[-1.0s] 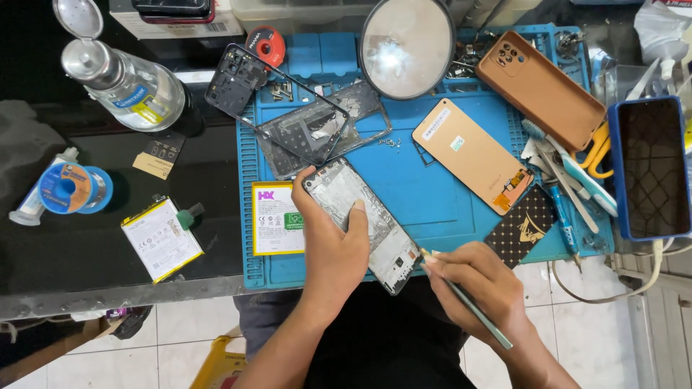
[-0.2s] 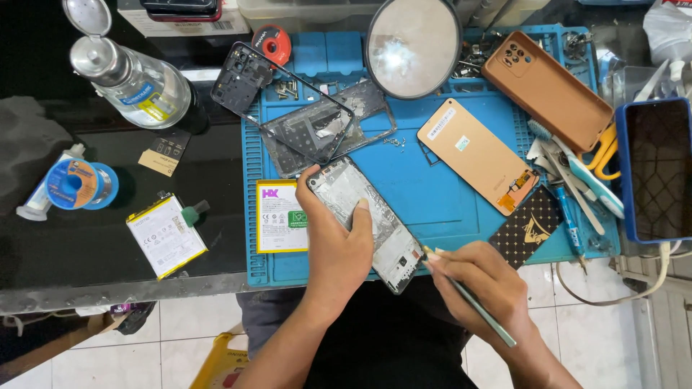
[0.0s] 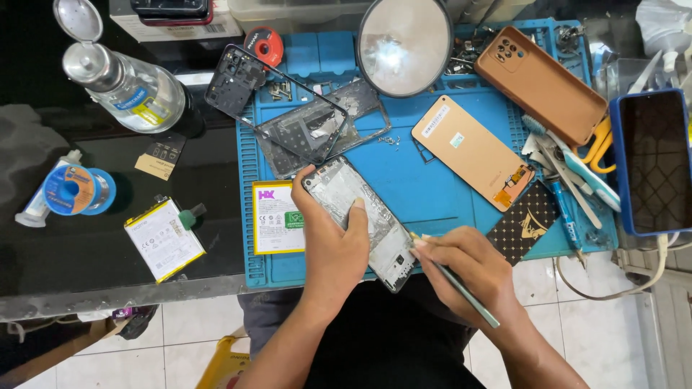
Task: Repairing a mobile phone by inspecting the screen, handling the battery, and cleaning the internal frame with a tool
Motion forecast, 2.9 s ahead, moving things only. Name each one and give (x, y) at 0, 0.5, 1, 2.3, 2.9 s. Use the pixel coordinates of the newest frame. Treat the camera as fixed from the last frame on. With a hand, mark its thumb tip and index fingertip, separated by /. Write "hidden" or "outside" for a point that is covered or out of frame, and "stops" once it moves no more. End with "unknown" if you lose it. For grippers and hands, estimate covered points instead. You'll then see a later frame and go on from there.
slim metal scraping tool: (455, 281) (472, 299) (492, 300) (488, 307) (486, 308)
right hand: (417, 256)/(422, 251) (428, 273)/(440, 269) (448, 282)/(450, 272) (442, 287)/(448, 274) (437, 284)/(443, 273)

